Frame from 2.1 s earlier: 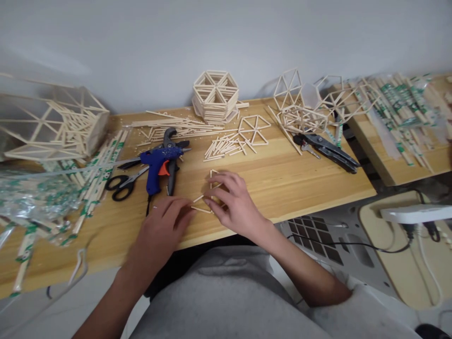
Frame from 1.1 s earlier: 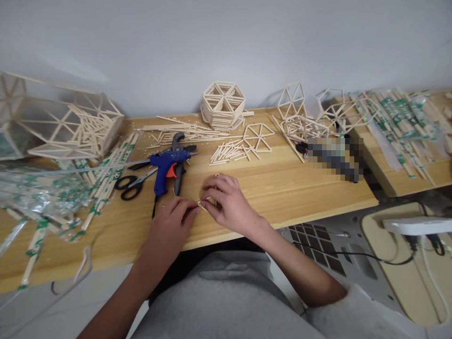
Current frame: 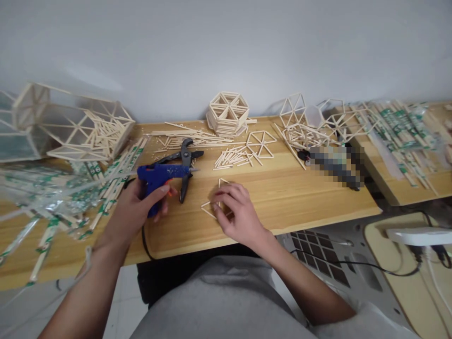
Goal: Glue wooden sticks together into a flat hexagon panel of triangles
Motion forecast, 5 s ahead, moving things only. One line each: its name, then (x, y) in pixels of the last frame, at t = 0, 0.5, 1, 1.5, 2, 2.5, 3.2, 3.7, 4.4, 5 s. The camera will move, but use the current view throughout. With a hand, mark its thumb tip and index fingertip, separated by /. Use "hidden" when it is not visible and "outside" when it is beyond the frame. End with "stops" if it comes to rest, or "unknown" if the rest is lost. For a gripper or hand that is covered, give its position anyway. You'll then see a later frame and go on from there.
blue hot glue gun: (160, 176) (162, 203) (164, 204) (166, 205) (165, 205) (168, 177) (176, 170) stops
left hand: (171, 185)/(167, 187) (166, 207)/(163, 217) unknown
right hand: (217, 204)/(211, 204) (208, 211)/(205, 209) (207, 212)/(204, 211) (207, 213)/(204, 211) (207, 212)/(204, 210) (210, 210)/(204, 207) (212, 208)/(204, 204) (214, 207)/(205, 204) (222, 207)/(204, 204) (219, 208)/(204, 204)

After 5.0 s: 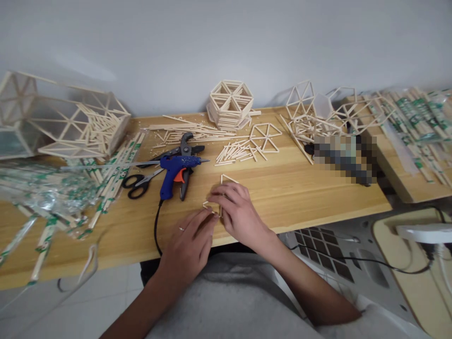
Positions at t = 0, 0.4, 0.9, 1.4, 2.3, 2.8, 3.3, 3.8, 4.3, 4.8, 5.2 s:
blue hot glue gun: (176, 166) (176, 166) (176, 166) (176, 166) (173, 149) (174, 156) stops
right hand: (222, 206)/(206, 202) (222, 206)/(206, 202) (245, 188)/(238, 190) (238, 182)/(232, 179) (223, 164)/(220, 165) (227, 161)/(223, 160) (222, 163)/(221, 164) (237, 157)/(234, 160) (236, 155)/(236, 159) (252, 141)/(251, 146) (254, 144)/(250, 145)

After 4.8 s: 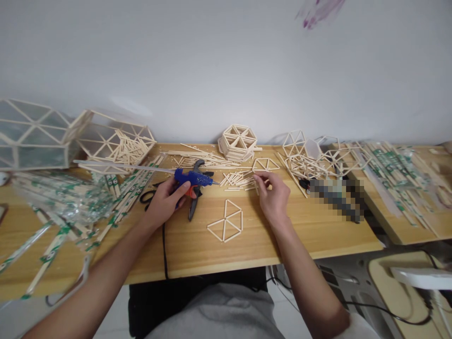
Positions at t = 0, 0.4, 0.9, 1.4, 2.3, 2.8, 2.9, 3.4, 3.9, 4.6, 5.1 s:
short wooden stick: hidden hidden hidden (239, 186) (227, 189) (226, 188) (226, 189) (224, 198) (215, 211) (220, 215) (222, 217)
left hand: (195, 182)/(189, 189) (195, 182)/(189, 189) (196, 182)/(189, 188) (195, 181)/(190, 189) (195, 181)/(188, 193) (195, 183)/(190, 188) (196, 186)/(191, 189) (206, 198)/(204, 195) (207, 211)/(214, 212) (204, 214)/(217, 219) (207, 215)/(220, 219)
right hand: (256, 174)/(255, 177) (257, 176)/(254, 176) (244, 182)/(240, 182) (238, 184)/(233, 180) (228, 190)/(223, 191) (231, 189)/(228, 189) (231, 189)/(229, 189) (223, 200)/(225, 199) (236, 207)/(235, 206) stops

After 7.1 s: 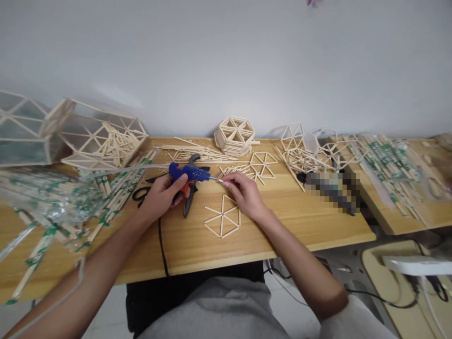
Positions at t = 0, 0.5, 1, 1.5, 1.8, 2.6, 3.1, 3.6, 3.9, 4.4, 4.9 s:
short wooden stick: (222, 182) (222, 181) (224, 177) (230, 174) (229, 176) (223, 189) (215, 193) (218, 194) stops
left hand: (192, 175)/(187, 190) (194, 175)/(188, 188) (192, 175)/(188, 188) (182, 178)/(172, 186) (187, 176)/(178, 185) (216, 190)/(216, 189) (210, 196)/(213, 196) (206, 199)/(213, 204) stops
right hand: (224, 182)/(221, 183) (224, 181)/(221, 182) (227, 178)/(225, 179) (230, 176)/(229, 177) (227, 178)/(226, 178) (223, 188)/(224, 186) (233, 177)/(231, 176) stops

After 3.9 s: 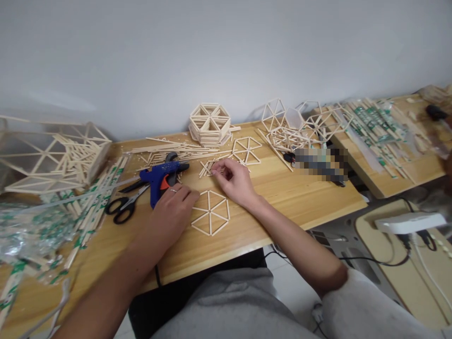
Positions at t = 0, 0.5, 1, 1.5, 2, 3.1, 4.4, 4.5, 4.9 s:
left hand: (188, 201)/(198, 203) (190, 201)/(196, 207) (192, 199)/(195, 205) (195, 198)/(197, 206) (182, 197)/(183, 197) (188, 204)/(189, 206) (177, 199)/(176, 203) (163, 192)/(159, 198) (164, 185)/(155, 192)
right hand: (213, 171)/(212, 171) (213, 172)/(212, 171) (213, 172)/(210, 173) (213, 173)/(211, 173) (208, 183)/(204, 184) (200, 196)/(199, 199) (195, 206)/(199, 204) stops

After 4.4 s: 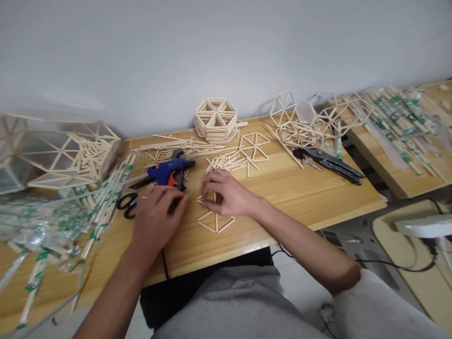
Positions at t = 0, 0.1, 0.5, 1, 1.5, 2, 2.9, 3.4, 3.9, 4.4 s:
blue hot glue gun: (167, 170) (167, 170) (167, 171) (149, 195) (160, 197) (163, 198) (158, 179) (169, 178) stops
left hand: (183, 196)/(183, 199) (170, 189)/(166, 194) (171, 181)/(162, 188) (156, 201)/(156, 204) (163, 198)/(159, 211) (164, 202)/(156, 212) (167, 189)/(160, 194) (169, 195)/(164, 192) (215, 228)/(218, 207) (216, 228)/(218, 207)

